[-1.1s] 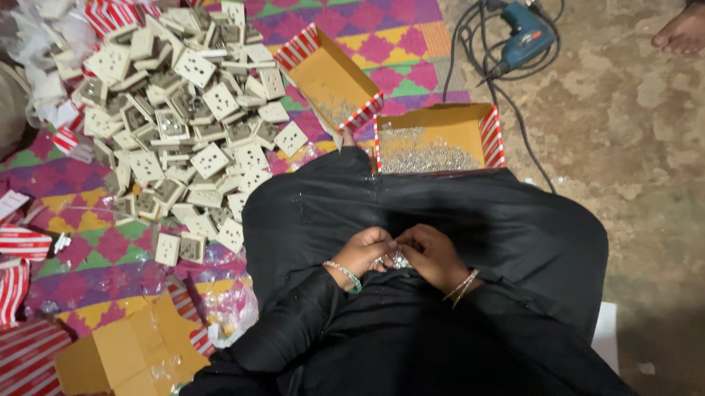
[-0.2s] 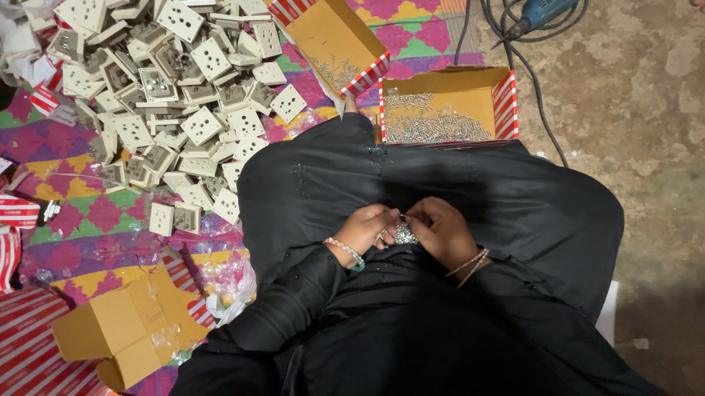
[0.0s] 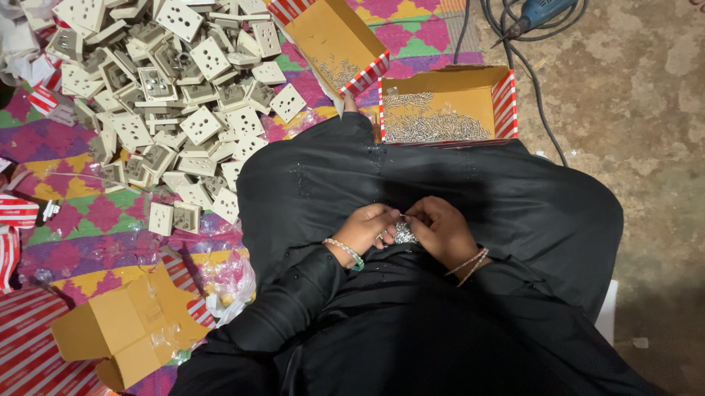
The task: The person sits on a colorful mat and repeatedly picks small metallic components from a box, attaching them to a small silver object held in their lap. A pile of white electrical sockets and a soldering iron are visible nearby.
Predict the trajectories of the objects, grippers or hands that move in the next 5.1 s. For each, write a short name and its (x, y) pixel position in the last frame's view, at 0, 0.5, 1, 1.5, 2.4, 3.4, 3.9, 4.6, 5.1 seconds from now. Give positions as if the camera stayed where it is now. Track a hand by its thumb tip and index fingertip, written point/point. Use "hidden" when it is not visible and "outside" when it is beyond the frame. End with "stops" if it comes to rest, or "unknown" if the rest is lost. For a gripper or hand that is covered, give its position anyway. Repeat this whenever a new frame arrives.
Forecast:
left hand: (395, 213)/(399, 224) (396, 213)/(397, 226) (395, 212)/(397, 224) (395, 208)/(407, 209) (397, 224)/(398, 225) (398, 219)/(399, 223) (393, 211)/(399, 222) (389, 203)/(398, 207) (399, 211)/(410, 222)
right hand: (411, 220)/(411, 218) (407, 222)/(409, 220) (411, 225)/(412, 221) (401, 231)/(398, 228) (404, 227)/(402, 221) (407, 225)/(407, 219) (408, 221)/(410, 216) (416, 214)/(413, 210) (396, 230)/(402, 229)

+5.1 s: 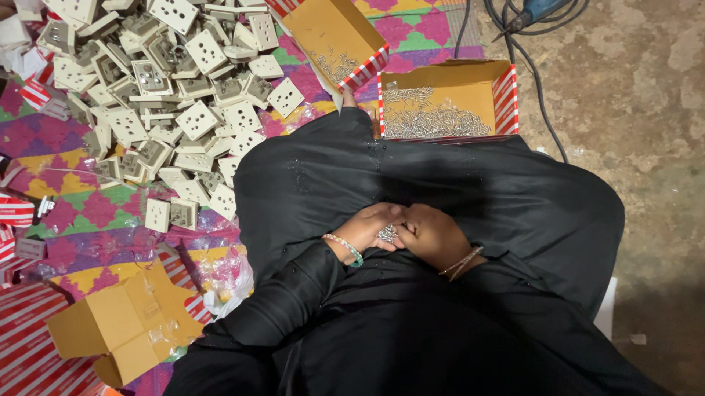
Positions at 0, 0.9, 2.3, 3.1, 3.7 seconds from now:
right hand: (395, 226)/(401, 225) (403, 225)/(400, 217) (405, 227)/(405, 221) (409, 221)/(411, 216) (422, 216)/(417, 209)

